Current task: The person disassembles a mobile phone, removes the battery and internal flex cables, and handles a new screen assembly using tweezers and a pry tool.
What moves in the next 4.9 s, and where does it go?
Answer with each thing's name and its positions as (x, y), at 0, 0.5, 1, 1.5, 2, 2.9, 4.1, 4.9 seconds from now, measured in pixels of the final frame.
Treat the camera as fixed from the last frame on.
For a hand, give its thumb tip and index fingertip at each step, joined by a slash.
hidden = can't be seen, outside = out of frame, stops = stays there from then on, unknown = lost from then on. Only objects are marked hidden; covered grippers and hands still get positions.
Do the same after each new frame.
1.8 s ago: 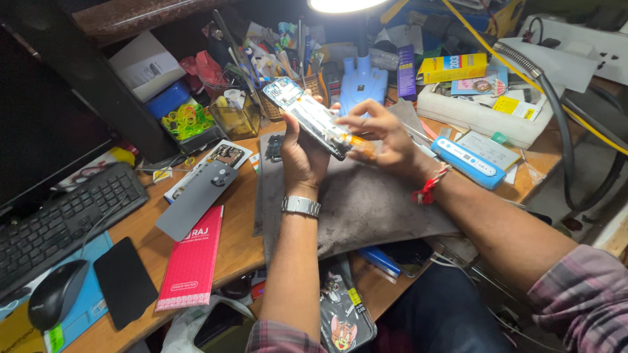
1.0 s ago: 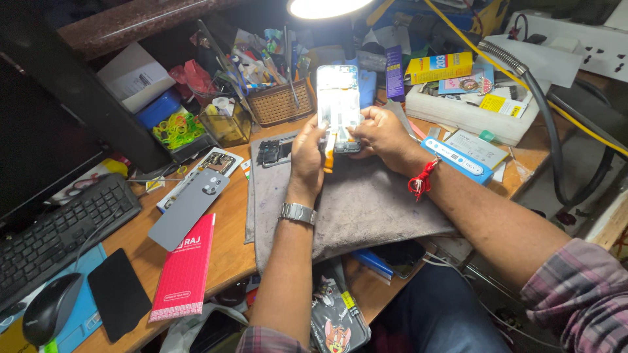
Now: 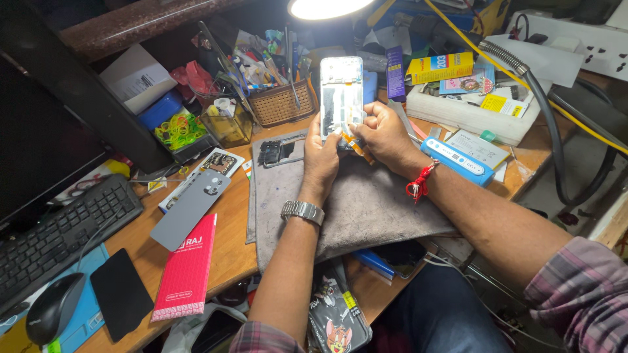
opened smartphone with black screen: (342, 103) (342, 103) (341, 100) (342, 102) (320, 130) (362, 146) (350, 135) (351, 134)
left hand: (338, 130)/(332, 110) (332, 131)/(331, 109) (345, 130)/(331, 107) (338, 130)/(333, 108) (307, 118)/(332, 110) (369, 164)/(351, 120) (361, 152)/(332, 112) (361, 152)/(332, 111)
right hand: (353, 125)/(354, 115) (352, 124)/(354, 113) (353, 126)/(352, 112) (354, 125)/(355, 114) (341, 140)/(329, 135) (417, 124)/(440, 114) (382, 101)/(383, 98) (378, 106)/(378, 104)

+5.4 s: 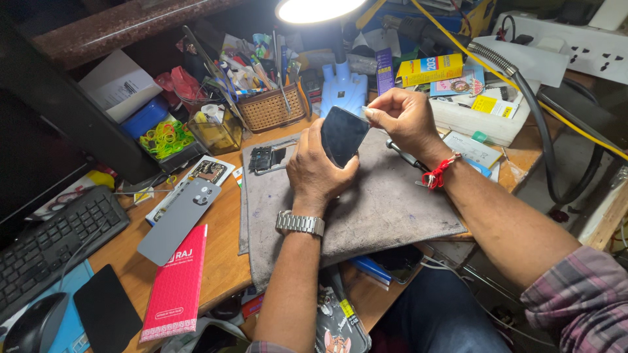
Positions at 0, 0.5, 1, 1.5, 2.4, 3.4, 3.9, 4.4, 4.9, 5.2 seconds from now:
opened smartphone with black screen: (342, 139) (344, 140) (339, 137) (339, 136) (339, 139) (338, 135) (337, 133) (336, 133) (301, 143) (314, 130)
small razor blade: (367, 113) (365, 115) (376, 99) (364, 113) (362, 115) (371, 105) (368, 152) (365, 152) (353, 152) (358, 142)
left hand: (354, 157)/(323, 118) (355, 159)/(324, 117) (351, 154)/(319, 114) (350, 154)/(319, 112) (351, 154)/(323, 119) (349, 152)/(317, 112) (352, 149)/(315, 110) (350, 147)/(312, 109) (281, 120)/(255, 129) (299, 120)/(279, 132)
right hand: (368, 111)/(369, 111) (369, 113)/(367, 111) (380, 100)/(378, 96) (368, 113)/(370, 110) (365, 118)/(367, 114) (377, 102)/(377, 102) (372, 150)/(367, 145) (368, 148)/(364, 143) (354, 151)/(347, 142) (344, 147)/(351, 143)

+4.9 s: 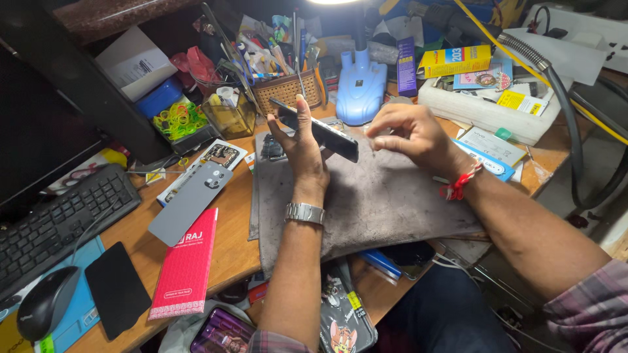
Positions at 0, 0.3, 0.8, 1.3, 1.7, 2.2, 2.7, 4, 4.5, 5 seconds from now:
opened smartphone with black screen: (319, 131) (333, 119) (365, 126) (363, 126) (362, 127) (362, 127) (361, 128) (358, 127) stops
small razor blade: (374, 144) (379, 134) (388, 116) (398, 98) (394, 98) (390, 104) (390, 106) (391, 110) (384, 112) (383, 112)
left hand: (301, 106)/(272, 115) (319, 107)/(297, 120) (388, 141)/(341, 90) (373, 144)/(339, 93) (373, 144)/(339, 92) (375, 144)/(338, 94) (374, 146)/(338, 97) (379, 133)/(333, 93) (384, 130)/(333, 87) (386, 130)/(333, 86)
right hand: (375, 143)/(368, 133) (365, 139)/(372, 134) (395, 110)/(386, 116) (405, 96)/(405, 92) (399, 101)/(400, 99) (391, 111)/(395, 108) (395, 108)/(396, 106) (401, 114)/(400, 107) (394, 116)/(392, 107) (390, 115)/(389, 108)

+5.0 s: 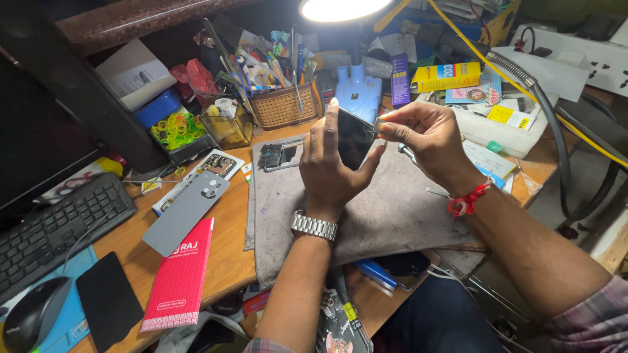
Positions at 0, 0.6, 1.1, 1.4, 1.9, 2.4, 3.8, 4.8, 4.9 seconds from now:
opened smartphone with black screen: (352, 140) (346, 135) (342, 130) (344, 129) (341, 129) (341, 130) (335, 198) stops
small razor blade: (379, 126) (377, 121) (381, 154) (386, 179) (381, 178) (383, 179) (392, 185) stops
metal tweezers: (439, 193) (439, 193) (439, 193) hidden hidden hidden (449, 171) (404, 171) (403, 169)
left hand: (382, 143)/(331, 100) (370, 131)/(325, 99) (361, 127)/(320, 99) (361, 127)/(322, 99) (357, 127)/(317, 99) (355, 128)/(315, 100) (385, 187)/(364, 163) (387, 192)/(363, 164) (388, 198)/(362, 163)
right hand: (386, 129)/(385, 121) (385, 122)/(386, 117) (383, 154)/(383, 152) (382, 167)/(384, 163) (382, 178)/(387, 172) (386, 181)/(390, 173) (430, 175)/(428, 173) (402, 175)/(406, 163) (401, 171)/(402, 161)

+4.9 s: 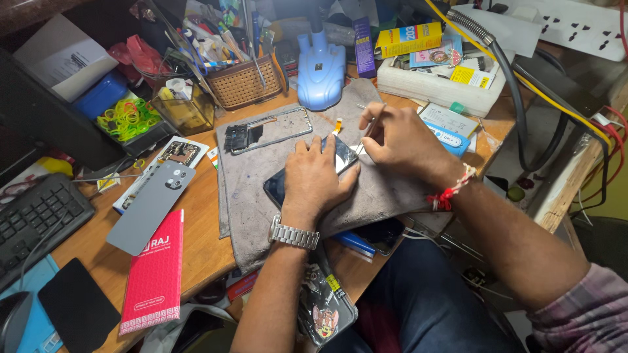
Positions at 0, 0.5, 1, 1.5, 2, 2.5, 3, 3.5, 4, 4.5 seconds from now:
opened smartphone with black screen: (308, 172) (332, 159) (338, 176) (344, 187) (348, 186) (345, 195) (346, 203) (342, 205) (353, 194) (359, 200)
metal tweezers: (369, 135) (391, 145) (414, 153) (430, 158) (425, 179) (422, 196) (432, 190) (431, 179) (434, 206) (439, 201)
left hand: (357, 166)/(328, 133) (351, 167)/(325, 135) (365, 170)/(311, 146) (373, 183)/(312, 153) (373, 184)/(320, 155) (374, 189)/(313, 160) (375, 199)/(316, 167) (372, 202)/(313, 169) (383, 190)/(322, 156) (387, 195)/(328, 164)
right hand: (367, 138)/(367, 127) (375, 148)/(378, 141) (387, 156)/(408, 141) (395, 164)/(415, 148) (389, 173)/(406, 168) (390, 184)/(401, 182) (394, 186)/(412, 182) (402, 185)/(411, 177) (397, 190)/(416, 194) (404, 188)/(418, 188)

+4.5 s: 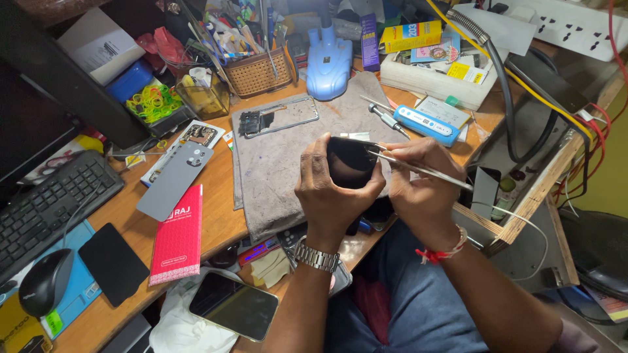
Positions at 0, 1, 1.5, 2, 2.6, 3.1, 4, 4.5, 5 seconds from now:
opened smartphone with black screen: (351, 165) (351, 163) (350, 151) (342, 100) (333, 119) (329, 124) stops
metal tweezers: (421, 170) (429, 127) (431, 113) (421, 75) (406, 54) (387, 42) (364, 21) (346, 36) (349, 29)
left hand: (376, 162)/(326, 132) (375, 165)/(331, 130) (377, 153)/(330, 116) (371, 96)/(324, 57) (338, 93)/(319, 70) (340, 71)/(341, 81) (347, 79)/(343, 81) (333, 71)/(332, 59) (337, 70)/(339, 70)
right hand: (390, 155)/(400, 154) (399, 142)/(401, 136) (402, 129)/(404, 122) (391, 82)/(397, 72) (379, 77)/(378, 67) (361, 75)/(365, 63) (353, 76)/(351, 63) (346, 80)/(350, 65) (335, 82)/(353, 61)

